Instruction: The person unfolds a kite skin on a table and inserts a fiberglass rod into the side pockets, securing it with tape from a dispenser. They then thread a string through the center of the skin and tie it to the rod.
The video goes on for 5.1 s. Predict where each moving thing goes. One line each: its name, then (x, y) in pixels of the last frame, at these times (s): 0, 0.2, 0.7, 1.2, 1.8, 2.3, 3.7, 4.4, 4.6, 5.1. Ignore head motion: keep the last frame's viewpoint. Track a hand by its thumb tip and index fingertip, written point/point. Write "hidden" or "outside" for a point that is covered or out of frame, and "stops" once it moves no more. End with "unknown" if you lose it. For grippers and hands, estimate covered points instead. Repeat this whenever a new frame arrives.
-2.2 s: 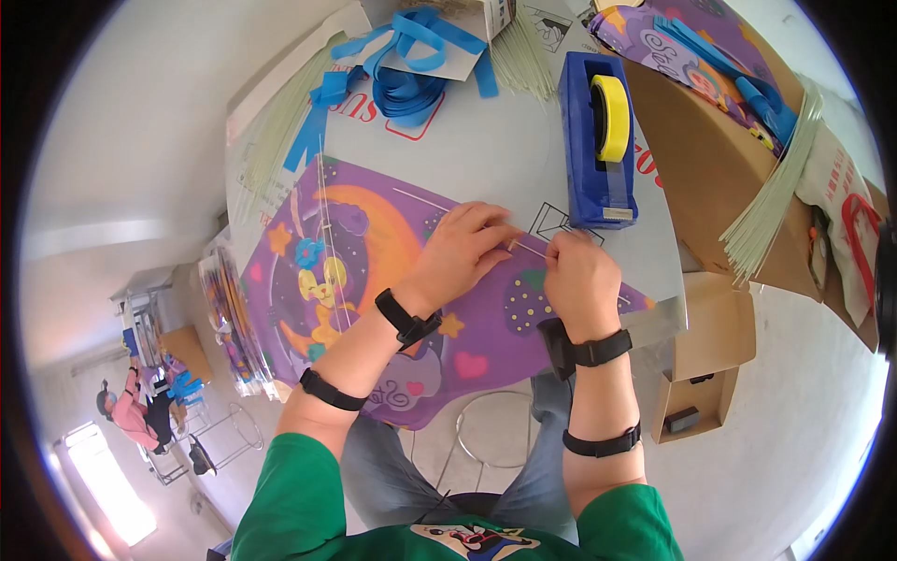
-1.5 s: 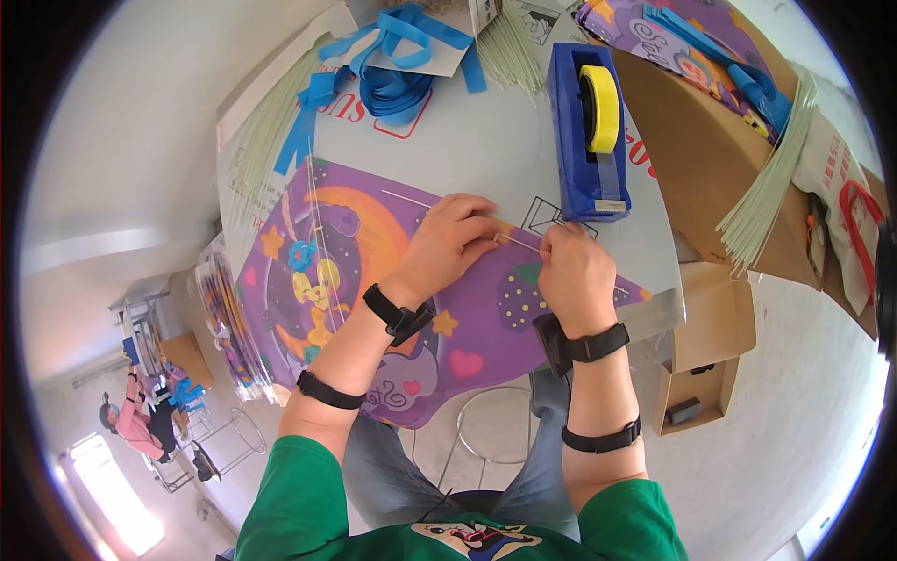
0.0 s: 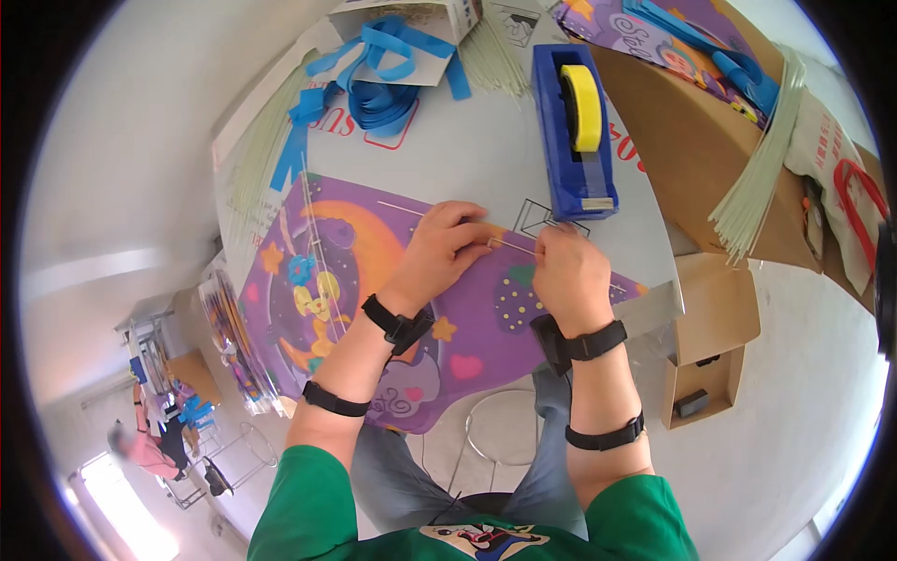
piece of clear tape: hidden hidden hidden hidden hidden hidden (596, 210) (491, 241) stops
left hand: (486, 250)/(491, 234) (483, 250)/(492, 235) (485, 250)/(491, 234) (470, 260)/(478, 226) (468, 290)/(460, 236) (465, 285)/(459, 237) (458, 285)/(452, 238) unknown
right hand: (552, 260)/(548, 252) (548, 254)/(547, 252) (548, 255)/(547, 252) (547, 252)/(547, 252) (548, 255)/(543, 251) (546, 252)/(544, 250) (600, 213)/(599, 217) (499, 241)/(506, 234) (502, 241)/(513, 238) (505, 238)/(519, 240)

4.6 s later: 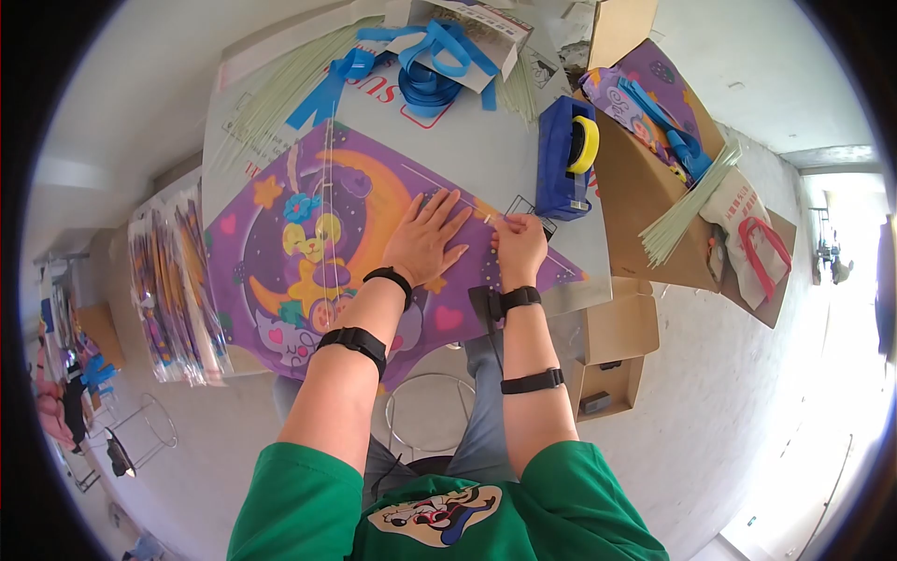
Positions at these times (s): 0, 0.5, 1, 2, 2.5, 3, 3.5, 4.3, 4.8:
thin white fiberglass rod: (332, 215) (332, 215) (332, 215) (332, 215) (332, 215) (329, 213) (329, 205) (507, 315) (549, 370)
piece of clear tape: hidden hidden hidden hidden hidden (581, 181) (576, 201) (531, 409) (528, 444)
right hand: (500, 220)/(507, 220) (499, 219)/(509, 223) (498, 217)/(508, 221) (496, 224)/(524, 223) (575, 208)/(586, 206) (581, 189)/(578, 193) (586, 188)/(582, 195) (554, 407)/(544, 414) (545, 438)/(534, 441)

